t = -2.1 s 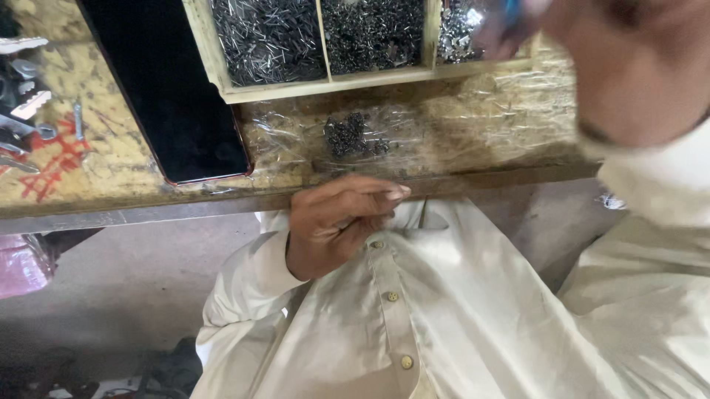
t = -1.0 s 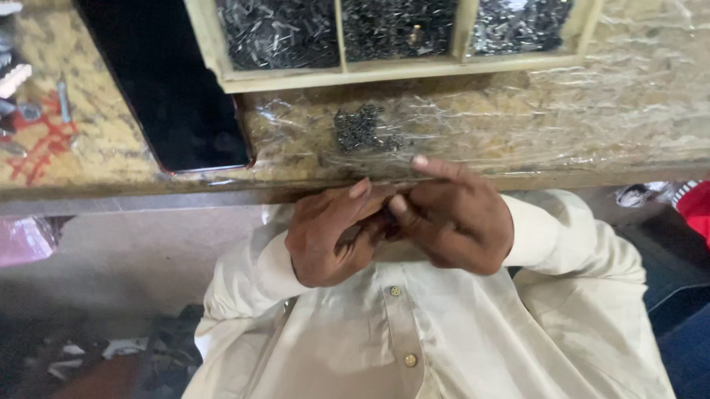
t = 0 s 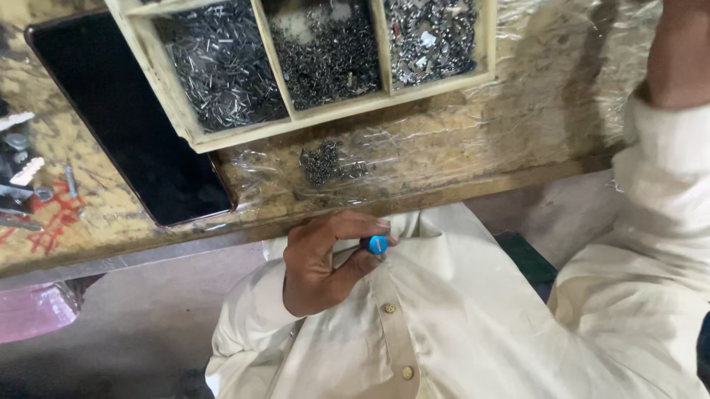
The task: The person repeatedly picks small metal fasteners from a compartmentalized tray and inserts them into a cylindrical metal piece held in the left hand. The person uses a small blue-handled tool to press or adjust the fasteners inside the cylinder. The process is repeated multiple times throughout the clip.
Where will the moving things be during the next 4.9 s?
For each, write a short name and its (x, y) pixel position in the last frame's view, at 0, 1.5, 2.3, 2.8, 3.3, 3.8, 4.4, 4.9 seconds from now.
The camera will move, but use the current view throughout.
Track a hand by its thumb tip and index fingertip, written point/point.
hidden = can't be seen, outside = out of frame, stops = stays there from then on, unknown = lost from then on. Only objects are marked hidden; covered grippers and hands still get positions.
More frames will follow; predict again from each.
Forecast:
blue-tipped lock cylinder: (377, 245) (465, 181) hidden hidden hidden hidden hidden hidden
small round metal lock piece: hidden hidden hidden hidden hidden (382, 273) (367, 258) (358, 256)
left hand: (381, 249)/(378, 227) (387, 251)/(355, 191) (396, 243)/(374, 207) (399, 239)/(375, 204) (391, 294)/(395, 271) (374, 283)/(373, 273) (366, 260)/(369, 252) (359, 254)/(360, 245)
right hand: outside (479, 162)/(476, 134) (489, 80)/(489, 65) (495, 79)/(503, 66) (408, 277)/(413, 268) (411, 208)/(401, 177) (434, 157)/(412, 135) (450, 151)/(454, 145)

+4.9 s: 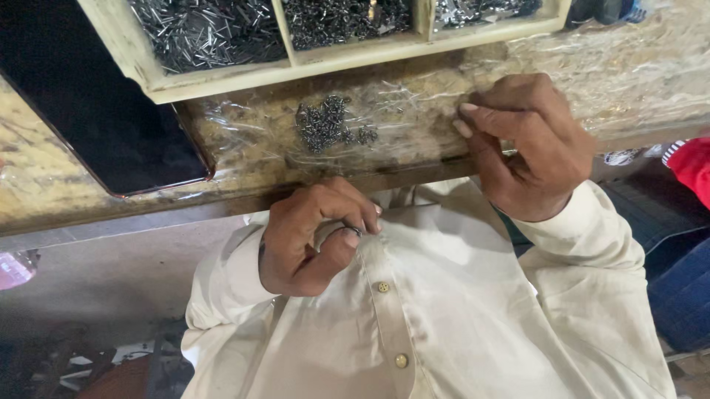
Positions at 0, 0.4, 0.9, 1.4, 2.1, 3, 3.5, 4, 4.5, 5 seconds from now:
small round metal lock piece: (355, 231) (369, 215) (390, 206) (393, 207) (394, 213) (367, 213) (375, 186) (343, 195) (374, 202) (383, 200)
left hand: (356, 228)/(359, 219) (364, 216)/(368, 208) (379, 211)/(376, 199) (387, 216)/(384, 205) (384, 221)/(383, 215) (364, 213)/(362, 201) (371, 195)/(367, 182) (348, 196)/(350, 190) (361, 201)/(364, 197) (370, 203)/(373, 203)
right hand: (468, 115)/(479, 108) (457, 112)/(456, 104) (415, 200)/(411, 199) (412, 197)/(414, 189) (403, 199)/(410, 191) (337, 86)/(300, 61) (317, 24)/(306, 16) (326, 147)/(352, 170) (406, 197)/(416, 201) (396, 197)/(413, 197)

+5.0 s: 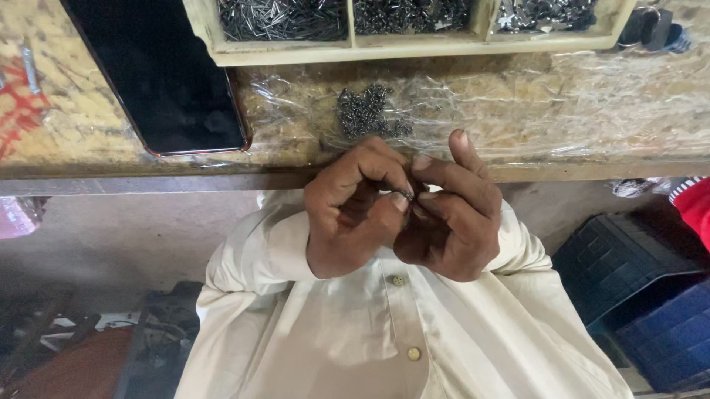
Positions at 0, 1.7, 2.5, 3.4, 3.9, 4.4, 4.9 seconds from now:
small round metal lock piece: (406, 196) (385, 185) (409, 201) hidden hidden hidden hidden
left hand: (393, 198)/(396, 198) (381, 192)/(384, 181) (395, 209)/(392, 204) (404, 221)/(409, 192) (408, 222)/(417, 216) (398, 214)/(404, 202) (403, 197)/(408, 193)

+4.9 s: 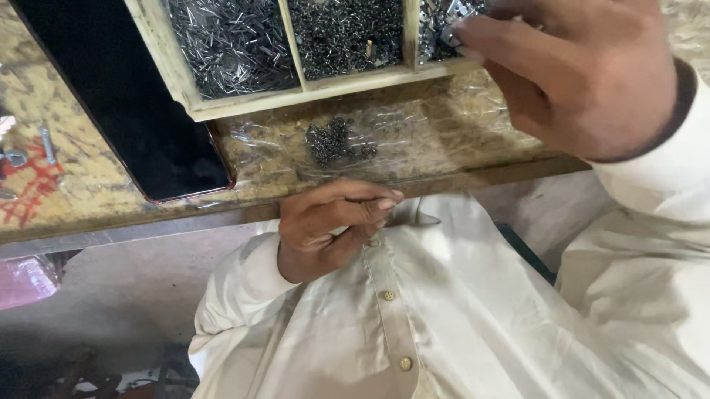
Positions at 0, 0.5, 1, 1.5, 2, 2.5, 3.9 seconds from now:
blue-tipped lock cylinder: hidden (434, 196) (403, 202) (364, 220) (367, 246) (378, 211) hidden
left hand: (383, 215)/(384, 210) (378, 216)/(377, 208) (371, 210)/(367, 202) (364, 222)/(356, 194) (377, 246)/(384, 222) (377, 217)/(379, 193) (376, 215)/(332, 145)
right hand: (512, 67)/(497, 54) (432, 187)/(423, 153) (414, 215)/(423, 191) (390, 225)/(393, 222) (513, 119)/(554, 68) (541, 159)/(545, 139) (483, 7)/outside

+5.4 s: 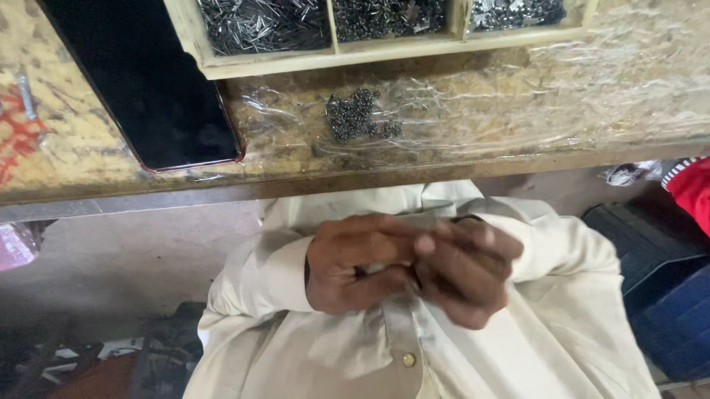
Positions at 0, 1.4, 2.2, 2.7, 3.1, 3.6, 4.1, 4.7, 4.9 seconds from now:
small round metal lock piece: hidden (384, 209) (395, 201) (409, 209) (376, 202) (394, 181) (389, 180) stops
left hand: (398, 269)/(411, 238) (379, 211)/(379, 200) (392, 202)/(392, 193) (397, 212)/(392, 206) (373, 198)/(368, 190) (389, 188)/(385, 177) (383, 188)/(381, 174) (377, 179)/(373, 171) (380, 181)/(377, 167)
right hand: (419, 269)/(434, 272) (422, 111)/(420, 100) (452, 183)/(451, 178) (448, 200)/(449, 197) (412, 175)/(399, 150) (372, 39)/(356, 21) (364, 15)/(344, 4) (391, 37)/(347, 24) (379, 35)/(344, 8)

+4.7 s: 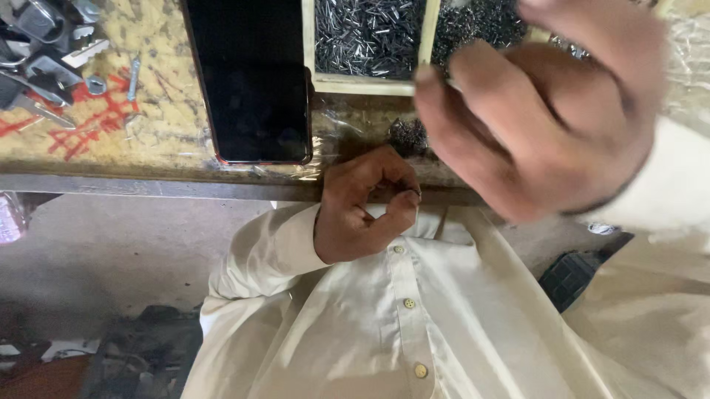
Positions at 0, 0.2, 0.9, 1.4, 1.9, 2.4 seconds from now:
small round metal lock piece: (416, 194) (417, 197) (424, 190) (419, 185) (412, 213) (435, 221)
left hand: (408, 199)/(406, 191) (411, 201)/(412, 188) (416, 196)/(417, 186) (410, 187)/(409, 181) (407, 218)/(409, 211) (425, 221)/(426, 217)
right hand: (456, 83)/(428, 68) (435, 77)/(412, 52) (410, 43)/(411, 36) (441, 42)/(436, 35) (459, 221)/(470, 216) (447, 226)/(459, 227)

